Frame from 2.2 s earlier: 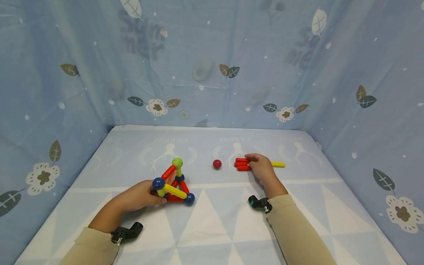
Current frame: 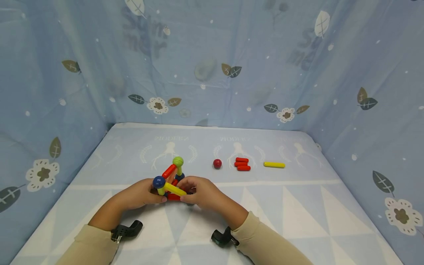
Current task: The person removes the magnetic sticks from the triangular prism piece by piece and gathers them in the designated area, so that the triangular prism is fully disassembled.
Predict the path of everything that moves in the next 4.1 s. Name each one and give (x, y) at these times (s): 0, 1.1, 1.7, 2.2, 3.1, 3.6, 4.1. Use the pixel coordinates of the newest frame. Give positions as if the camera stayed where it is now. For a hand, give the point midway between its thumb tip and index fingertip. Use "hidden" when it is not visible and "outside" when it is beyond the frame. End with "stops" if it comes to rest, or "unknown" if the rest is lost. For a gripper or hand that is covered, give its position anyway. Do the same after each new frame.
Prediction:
long yellow magnetic stick: (176, 191) (179, 182) (180, 182) (190, 179) (230, 173) (250, 168) (264, 168)
right hand: (176, 195) (181, 183) (183, 184) (193, 179) (233, 172) (255, 165) (271, 166)

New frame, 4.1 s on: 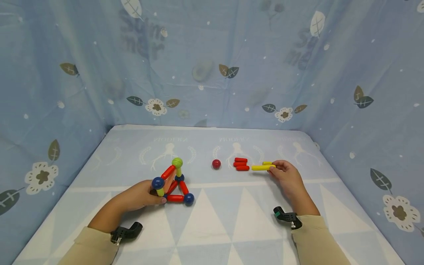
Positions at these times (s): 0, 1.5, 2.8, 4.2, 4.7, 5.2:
long yellow magnetic stick: (263, 168) (275, 167) stops
blue magnetic ball: (189, 199) (189, 199) (189, 199) (201, 180) stops
short red magnetic stick: (175, 199) (175, 199) (175, 199) (189, 188) stops
short red magnetic stick: (184, 188) (184, 188) (184, 188) (192, 176) (191, 177) (192, 180)
short red magnetic stick: (172, 187) (172, 187) (172, 187) (182, 183) stops
left hand: (163, 199) (164, 199) (164, 198) (157, 181) (156, 186) (154, 192)
right hand: (269, 166) (284, 167) (206, 186) (193, 181) (193, 182) (194, 184)

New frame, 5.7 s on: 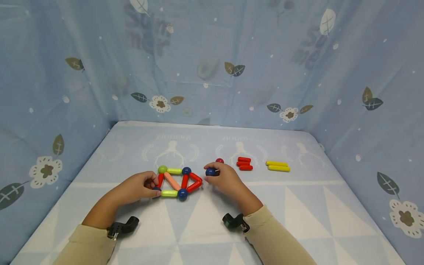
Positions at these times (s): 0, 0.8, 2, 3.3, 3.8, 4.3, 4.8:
blue magnetic ball: (211, 173) (220, 152) (212, 163) stops
left hand: (157, 191) (160, 183) stops
right hand: (202, 174) (214, 152) (215, 167) (197, 187) (194, 191) (190, 195) (194, 196)

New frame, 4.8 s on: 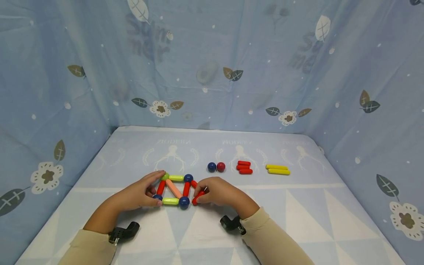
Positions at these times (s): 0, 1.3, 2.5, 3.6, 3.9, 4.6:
short red magnetic stick: (198, 197) (246, 178) (248, 175) stops
right hand: (194, 200) (246, 177) (251, 172) (201, 188) (199, 190) (200, 181)

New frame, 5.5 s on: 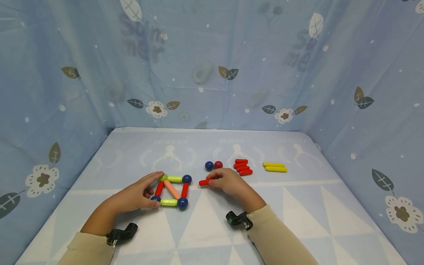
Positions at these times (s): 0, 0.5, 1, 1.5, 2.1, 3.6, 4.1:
short red magnetic stick: (206, 182) (224, 169) (242, 154) (242, 156) stops
right hand: (205, 182) (224, 169) (243, 154) (244, 155) (243, 156) (181, 197) (179, 207)

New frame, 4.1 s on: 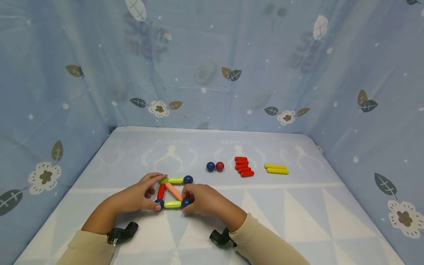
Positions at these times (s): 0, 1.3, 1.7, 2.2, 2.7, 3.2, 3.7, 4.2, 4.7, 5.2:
blue magnetic ball: (187, 203) (187, 202) (189, 205) (192, 200) (207, 182) (213, 178) (213, 174) (203, 173) stops
short red magnetic stick: (188, 191) (188, 191) (188, 191) (188, 191) (188, 191) (188, 191) (188, 191) (188, 191) (192, 191) (198, 181)
right hand: (180, 208) (182, 206) (184, 205) (187, 199) (205, 181) (209, 178) (211, 174) (190, 191) (187, 202) (196, 183)

